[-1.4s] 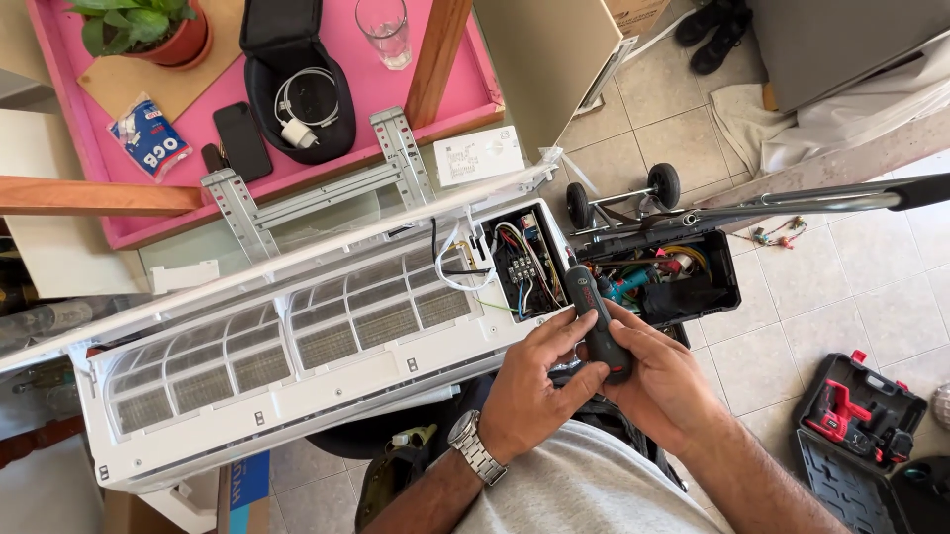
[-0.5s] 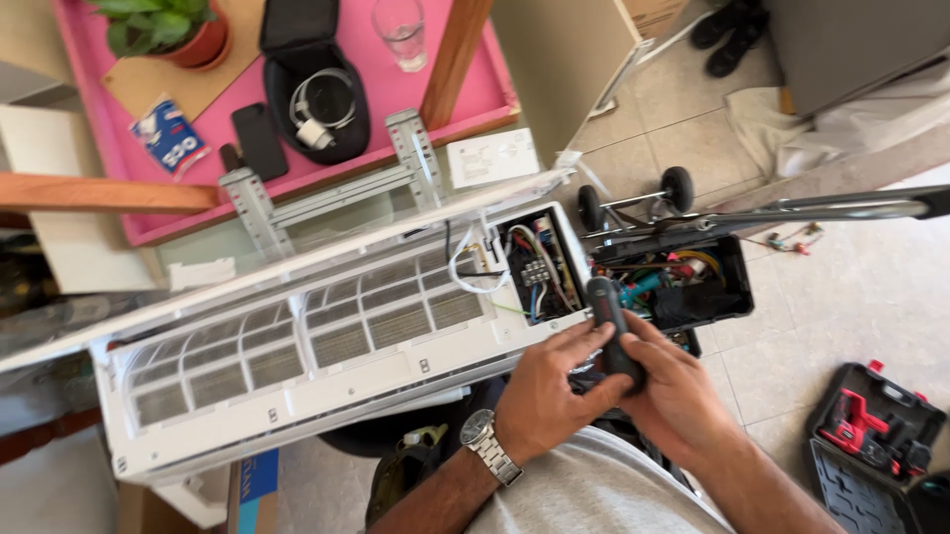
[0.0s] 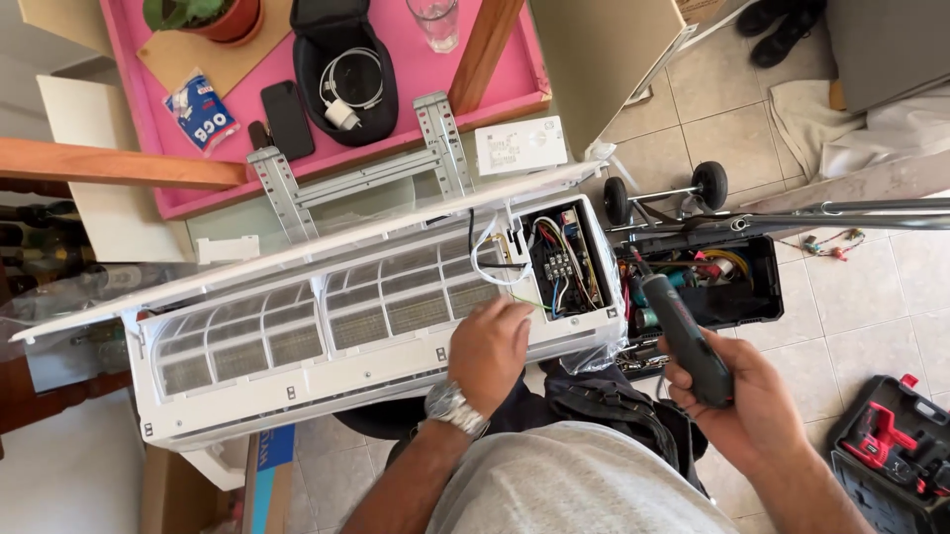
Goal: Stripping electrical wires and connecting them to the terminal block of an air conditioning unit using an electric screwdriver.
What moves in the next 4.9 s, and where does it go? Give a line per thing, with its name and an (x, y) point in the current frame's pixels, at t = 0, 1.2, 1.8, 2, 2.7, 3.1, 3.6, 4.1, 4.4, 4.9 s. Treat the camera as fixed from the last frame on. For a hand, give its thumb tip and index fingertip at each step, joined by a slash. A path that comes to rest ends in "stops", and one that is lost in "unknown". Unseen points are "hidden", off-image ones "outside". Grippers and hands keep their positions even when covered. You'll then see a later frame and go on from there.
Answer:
dark electric screwdriver: (684, 337) (615, 279) (623, 293) (634, 288) (645, 287) (661, 288) (668, 291) stops
cable end with green-yellow and blue wires: (527, 304) (583, 282) (571, 290) (570, 293) (571, 285) stops
left hand: (525, 322)/(531, 310) (577, 283)/(566, 285) (562, 287)/(567, 287) (557, 290)/(561, 293) (578, 294)/(574, 292) (572, 292)/(571, 289) (580, 289)/(578, 287) (571, 297)/(566, 301) stops
right hand: (710, 339)/(674, 327) (597, 328)/(589, 306) (595, 347)/(587, 302) (601, 343)/(594, 302) (608, 337)/(606, 293) (626, 337)/(627, 299) (632, 337)/(635, 299) (637, 335)/(644, 298) stops

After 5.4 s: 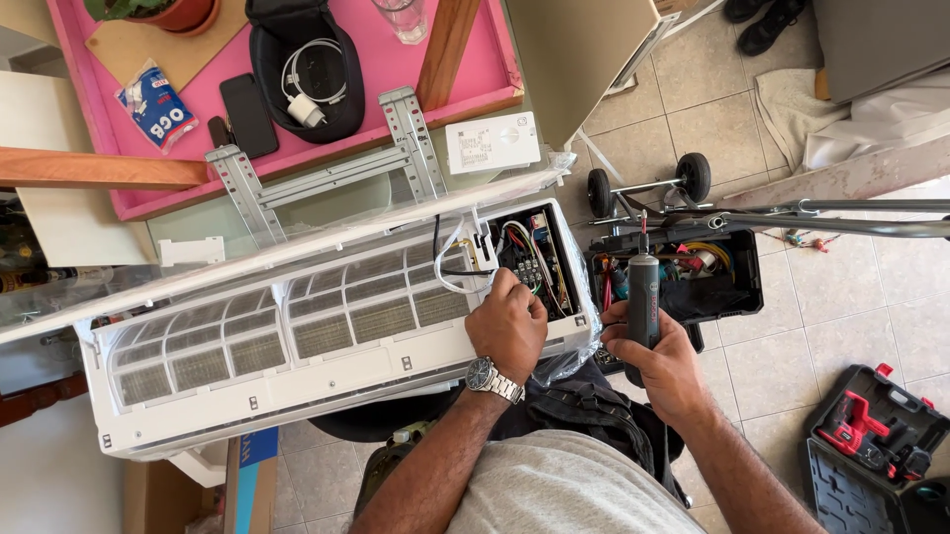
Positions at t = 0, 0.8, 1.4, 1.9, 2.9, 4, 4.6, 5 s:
dark electric screwdriver: (643, 301) (640, 303) (638, 302) (584, 293) (543, 306) (548, 305) (582, 291) (595, 259)
cable end with green-yellow and blue wires: (531, 294) (534, 295) (537, 297) (529, 306) (517, 343) (519, 317) (527, 315) (554, 307)
left hand: (531, 303)/(529, 312) (538, 296)/(532, 311) (549, 296)/(535, 311) (536, 319)/(530, 320) (514, 335)/(508, 355) (498, 352)/(497, 342) (505, 318)/(517, 325) (552, 308)/(555, 309)
right hand: (605, 348)/(612, 310) (604, 350)/(609, 311) (602, 350)/(608, 312) (546, 336)/(562, 319) (520, 348)/(521, 333) (519, 346)/(524, 331) (550, 325)/(556, 316) (563, 291)/(575, 289)

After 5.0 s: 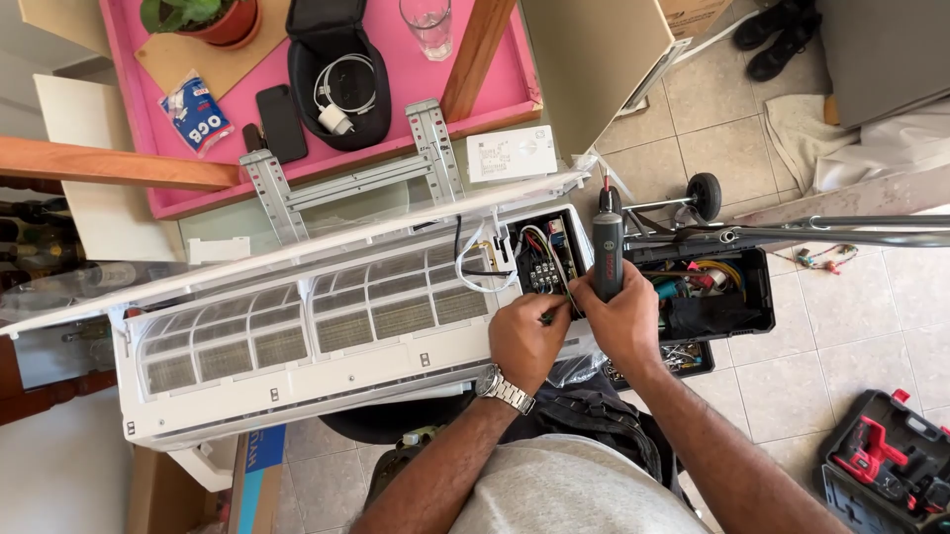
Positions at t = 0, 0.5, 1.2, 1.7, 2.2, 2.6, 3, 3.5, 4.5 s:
dark electric screwdriver: (607, 255) (643, 271) (652, 272) (653, 274) (655, 275) (654, 275) (653, 276) (603, 281) (566, 282)
cable end with green-yellow and blue wires: (567, 301) (550, 300) (548, 300) (552, 298) (549, 298) (551, 297) (553, 298) (550, 301) (542, 297)
left hand: (565, 303)/(568, 304) (556, 306)/(552, 311) (551, 303)/(548, 308) (555, 304)/(551, 312) (554, 303)/(549, 313) (553, 301)/(549, 311) (557, 301)/(551, 311) (556, 313)/(552, 323) (529, 324)/(527, 328)
right hand: (577, 285)/(588, 284) (601, 293)/(612, 293) (609, 293)/(622, 295) (609, 294)/(622, 296) (612, 298)/(624, 297) (611, 297)/(624, 296) (611, 300)/(622, 299) (568, 314)/(586, 308) (544, 322)/(550, 311)

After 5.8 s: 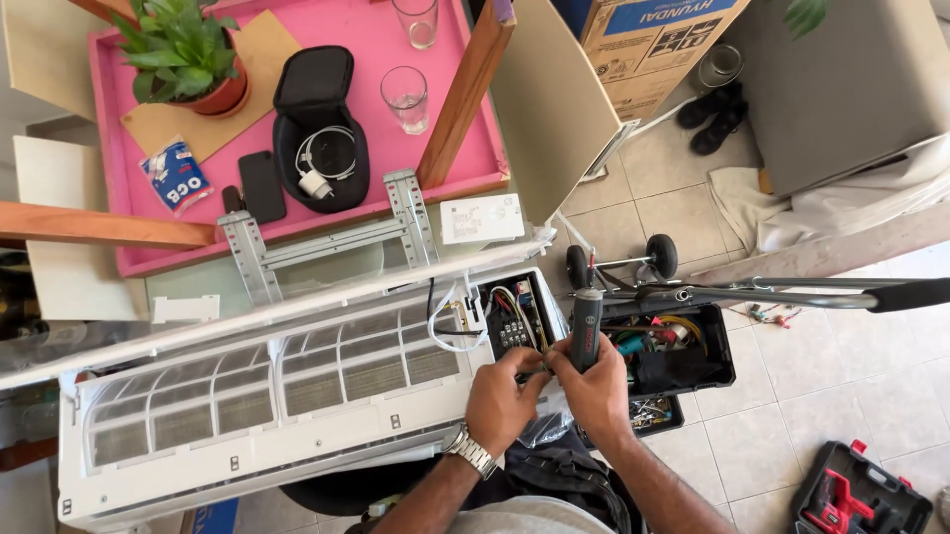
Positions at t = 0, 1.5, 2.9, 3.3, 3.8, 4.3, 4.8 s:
dark electric screwdriver: (585, 329) (581, 331) (580, 331) (591, 353) (562, 353) (559, 349) (552, 348)
cable end with green-yellow and blue wires: (542, 359) (521, 355) (529, 347) hidden hidden hidden hidden
left hand: (546, 372)/(544, 362) (525, 362)/(520, 369) (529, 356)/(522, 364) (530, 348)/(521, 363) (527, 350)/(520, 361) stops
right hand: (552, 355)/(559, 355) (550, 359)/(556, 352) (547, 362)/(554, 354) (594, 387)/(593, 349) (575, 373)/(570, 331) (574, 368)/(567, 329) (569, 372)/(559, 345)

